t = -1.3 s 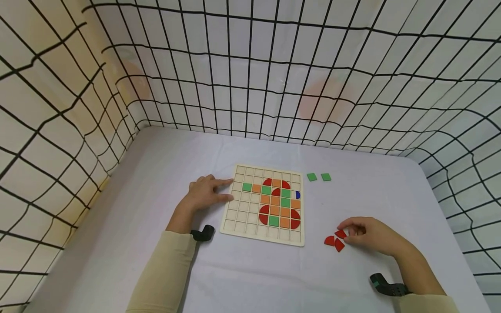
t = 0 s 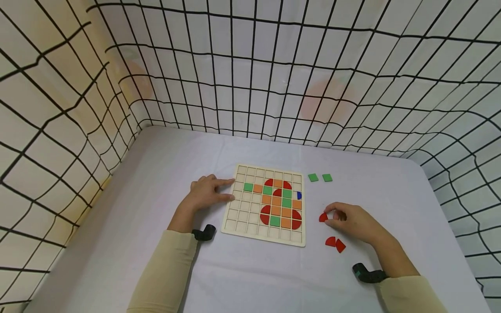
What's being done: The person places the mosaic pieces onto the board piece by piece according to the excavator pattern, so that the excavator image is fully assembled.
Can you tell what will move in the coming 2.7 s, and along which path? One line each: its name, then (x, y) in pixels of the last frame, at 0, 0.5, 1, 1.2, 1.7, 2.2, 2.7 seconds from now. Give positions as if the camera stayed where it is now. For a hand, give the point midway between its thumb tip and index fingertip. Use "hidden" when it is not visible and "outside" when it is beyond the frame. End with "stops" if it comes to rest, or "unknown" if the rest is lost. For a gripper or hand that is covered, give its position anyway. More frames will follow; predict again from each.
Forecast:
red quarter-circle tile: (323, 217) (309, 206) (275, 195) (263, 192) (250, 187) (238, 186) hidden
right hand: (327, 219) (315, 210) (280, 199) (269, 196) (254, 189) (245, 187) unknown

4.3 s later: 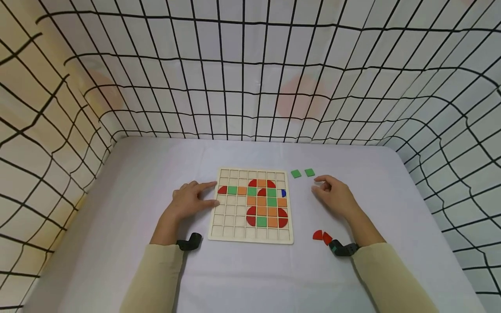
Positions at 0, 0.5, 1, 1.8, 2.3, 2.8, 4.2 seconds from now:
green square tile: (310, 172) (308, 174) (308, 174) (291, 177) (271, 182) (237, 192) (221, 199)
right hand: (317, 185) (315, 175) (314, 177) (297, 180) (276, 185) (244, 194) (228, 197)

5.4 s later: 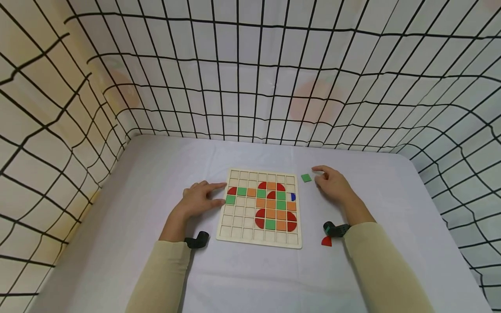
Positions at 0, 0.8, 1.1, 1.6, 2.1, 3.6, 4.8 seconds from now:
green square tile: (306, 177) (305, 179) (306, 180) (303, 186) (292, 193) (229, 209) (229, 209)
right hand: (316, 173) (312, 180) (312, 182) (310, 188) (298, 196) (234, 211) (271, 204)

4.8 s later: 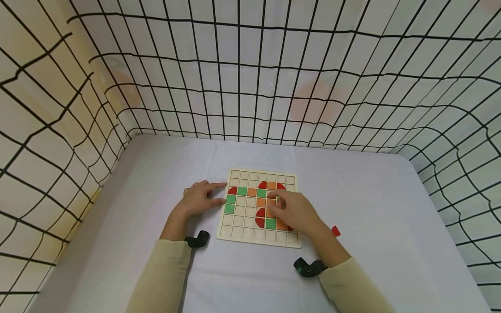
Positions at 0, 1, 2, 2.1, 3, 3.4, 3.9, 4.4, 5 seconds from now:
red quarter-circle tile: hidden (325, 247) (310, 228) (310, 228) (312, 227) (312, 225) (310, 221) (284, 216) (240, 225)
right hand: (271, 203) (329, 247) (309, 229) (309, 229) (317, 227) (314, 228) (315, 224) (290, 221) (245, 227)

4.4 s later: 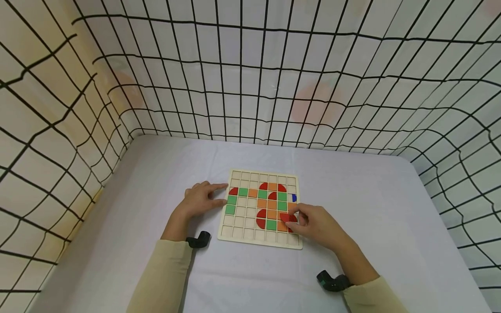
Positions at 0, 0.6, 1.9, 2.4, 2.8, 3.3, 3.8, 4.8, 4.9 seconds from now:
red quarter-circle tile: (285, 217) (240, 226) (229, 219) stops
red quarter-circle tile: hidden (334, 233) (334, 233) (334, 233) (335, 232) (335, 232) (332, 232) (320, 229) (320, 230)
right hand: (290, 222) (246, 228) (233, 221) (255, 216) (306, 216) (335, 231) (334, 232) (320, 232) (320, 232)

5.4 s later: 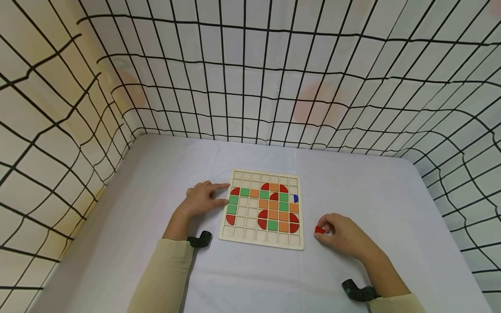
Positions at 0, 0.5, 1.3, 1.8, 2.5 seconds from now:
red quarter-circle tile: (319, 230) (302, 226) (251, 221) (240, 220) (240, 221)
right hand: (319, 233) (302, 229) (251, 224) (241, 222) unknown

